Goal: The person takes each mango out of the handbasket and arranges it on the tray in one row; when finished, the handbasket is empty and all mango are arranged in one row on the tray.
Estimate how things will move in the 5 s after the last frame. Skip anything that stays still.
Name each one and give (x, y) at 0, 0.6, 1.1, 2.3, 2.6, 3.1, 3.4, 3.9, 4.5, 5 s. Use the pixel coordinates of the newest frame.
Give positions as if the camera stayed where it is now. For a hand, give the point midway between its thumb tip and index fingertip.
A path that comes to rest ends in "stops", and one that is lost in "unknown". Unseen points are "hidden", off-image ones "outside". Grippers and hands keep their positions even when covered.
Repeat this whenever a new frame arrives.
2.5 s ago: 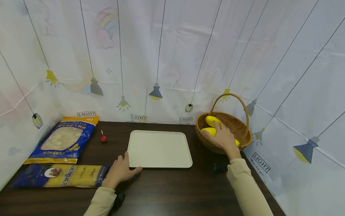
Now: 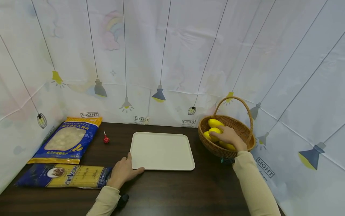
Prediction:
yellow mango: (216, 134) (206, 126) (186, 132) (153, 144) (148, 143) (140, 142) stops
right hand: (218, 128) (209, 123) (189, 130) (158, 142) (152, 141) (145, 142) (143, 142) (142, 142) (144, 140) (154, 134)

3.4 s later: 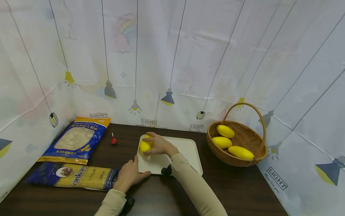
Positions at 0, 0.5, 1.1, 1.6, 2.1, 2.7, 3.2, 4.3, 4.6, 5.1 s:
right hand: (150, 145) (149, 145) (151, 143) (161, 137) (183, 129) (207, 120) (219, 120) (224, 124) (224, 126) (226, 127)

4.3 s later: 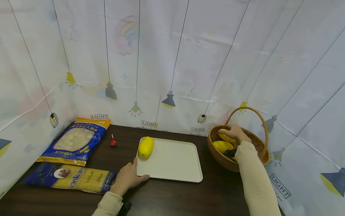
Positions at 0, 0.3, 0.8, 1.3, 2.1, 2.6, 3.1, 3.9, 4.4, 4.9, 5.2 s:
yellow mango: (227, 136) (225, 134) (225, 134) (225, 133) (225, 128) (222, 126) (219, 126) (198, 131) (183, 138) (173, 143) (169, 145)
right hand: (226, 128) (226, 130) (227, 130) (227, 130) (228, 126) (226, 125) (222, 126) (203, 131) (188, 139) (178, 143) (175, 145)

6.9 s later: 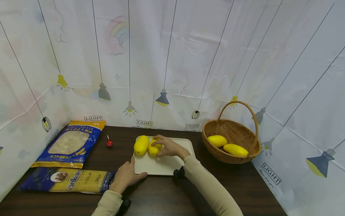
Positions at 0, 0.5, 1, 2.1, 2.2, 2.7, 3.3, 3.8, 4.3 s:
right hand: (160, 149) (165, 147) (173, 141) (202, 126) (205, 126) (212, 125) (217, 121) (217, 122) (219, 127)

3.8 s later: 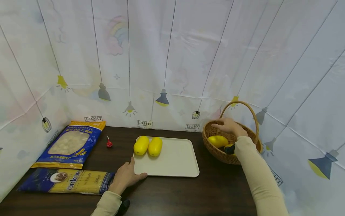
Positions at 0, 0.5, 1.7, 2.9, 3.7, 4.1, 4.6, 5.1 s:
yellow mango: (218, 142) (218, 142) (215, 142) (218, 135) (215, 125) (207, 125) (189, 134) (173, 145)
right hand: (218, 122) (219, 127) (217, 137) (219, 130) (216, 122) (208, 124) (191, 132) (176, 143)

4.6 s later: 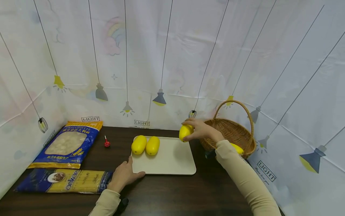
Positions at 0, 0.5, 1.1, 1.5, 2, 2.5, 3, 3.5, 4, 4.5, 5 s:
yellow mango: (186, 133) (170, 144) (166, 147) stops
yellow mango: (236, 149) (236, 149) (236, 149) (236, 149) (236, 149) (236, 149) (236, 149) (236, 149) (236, 149) (236, 149) (219, 139)
right hand: (188, 131) (173, 142) (169, 145) (168, 145) (172, 140) (188, 130) (209, 119) (219, 120) (220, 124) (221, 134) (224, 141)

